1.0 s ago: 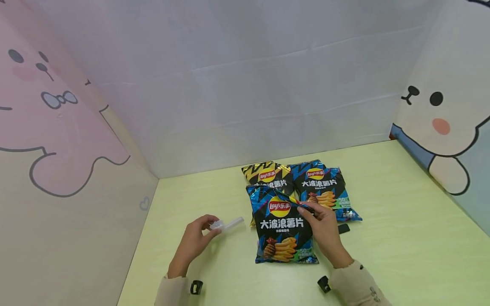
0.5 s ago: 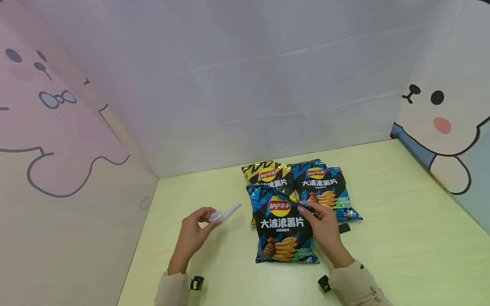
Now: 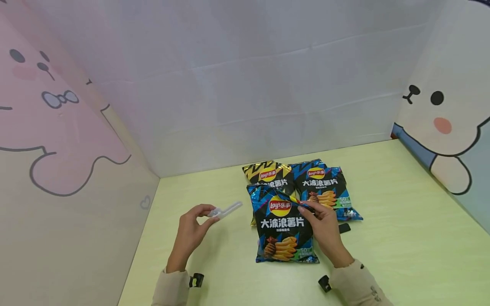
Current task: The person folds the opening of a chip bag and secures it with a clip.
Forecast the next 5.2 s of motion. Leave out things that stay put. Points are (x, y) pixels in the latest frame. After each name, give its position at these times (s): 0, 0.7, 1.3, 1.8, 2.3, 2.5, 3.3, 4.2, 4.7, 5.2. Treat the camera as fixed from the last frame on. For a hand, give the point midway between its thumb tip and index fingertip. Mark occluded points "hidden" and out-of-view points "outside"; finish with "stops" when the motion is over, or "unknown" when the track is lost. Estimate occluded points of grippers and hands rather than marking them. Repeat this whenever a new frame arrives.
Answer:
white bag clip: (226, 211) (230, 200) (244, 189) (253, 186) (264, 188) (267, 189) (285, 198) (292, 202) stops
left hand: (216, 214) (218, 203) (232, 190) (241, 185) (254, 183) (259, 184) (279, 192) (287, 198) (290, 200) (291, 199)

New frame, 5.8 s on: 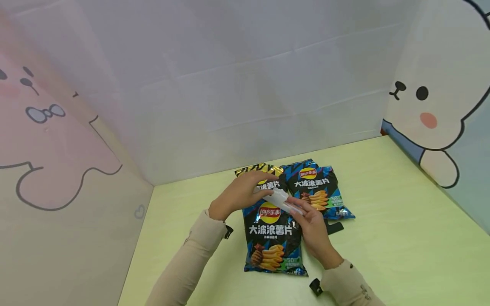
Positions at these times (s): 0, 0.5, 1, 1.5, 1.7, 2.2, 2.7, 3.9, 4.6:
white bag clip: (282, 201) (274, 199) (275, 199) (274, 198) (274, 198) (272, 199) (271, 197) (244, 187) (225, 183)
blue Lay's chip bag: (272, 233) (272, 233) (272, 234) (272, 234) (271, 234) (271, 233) (269, 233) (244, 221) (226, 215)
left hand: (274, 186) (244, 188) (244, 221) (252, 234) (255, 240) (258, 241) (256, 240) (231, 233) (212, 229)
right hand: (288, 204) (288, 203) (287, 203) (289, 202) (288, 202) (287, 202) (285, 201) (258, 188) (238, 185)

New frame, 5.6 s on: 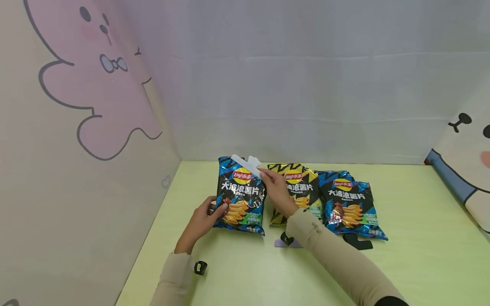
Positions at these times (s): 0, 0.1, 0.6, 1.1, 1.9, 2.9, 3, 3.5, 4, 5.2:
left hand: (223, 202) (222, 201) (220, 197) (218, 195) (219, 196) (223, 199) (223, 198) (222, 198) (223, 192) (238, 187)
right hand: (258, 171) (257, 170) (252, 166) (251, 168) (252, 171) (256, 177) (257, 178) (256, 175) (257, 173) (270, 167)

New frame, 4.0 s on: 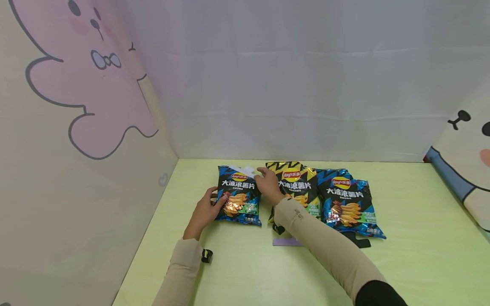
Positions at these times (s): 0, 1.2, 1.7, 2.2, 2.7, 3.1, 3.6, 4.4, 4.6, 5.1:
left hand: (221, 191) (236, 186) (248, 186) (259, 186) (268, 186) (271, 182) (275, 180) (277, 186) stops
right hand: (255, 171) (268, 166) (281, 166) (295, 168) (302, 172) (306, 174) (311, 175) (312, 178) stops

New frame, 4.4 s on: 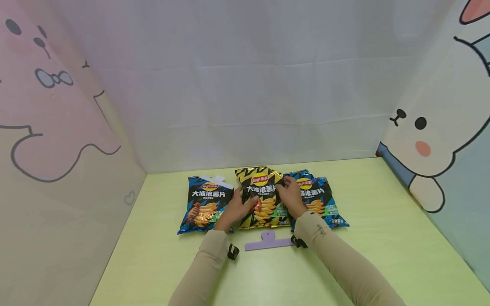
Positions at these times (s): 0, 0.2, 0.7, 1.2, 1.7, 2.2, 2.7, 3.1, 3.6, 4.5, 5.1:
yellow Lay's chip bag: (262, 197) (262, 197) (261, 198) (260, 198) (260, 197) (257, 197) (256, 196) (253, 195) (251, 194) (241, 196) (237, 199)
right hand: (279, 180) (279, 181) (278, 183) (277, 182) (276, 182) (273, 181) (271, 180) (269, 178) (266, 177) (256, 178) (253, 181)

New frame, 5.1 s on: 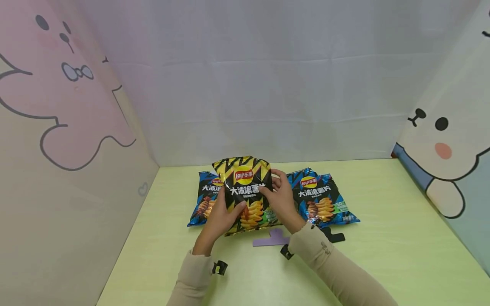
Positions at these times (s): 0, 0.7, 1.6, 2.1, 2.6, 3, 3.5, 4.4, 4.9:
yellow Lay's chip bag: (247, 195) (240, 201) (236, 210) (234, 218) (235, 222) (236, 224) (236, 224) (236, 228) (237, 230)
left hand: (234, 191) (226, 198) (221, 207) (217, 215) (220, 217) (223, 220) (223, 221) (223, 225) (210, 197)
right hand: (263, 178) (257, 183) (253, 193) (251, 202) (252, 205) (252, 209) (254, 210) (252, 203) (252, 203)

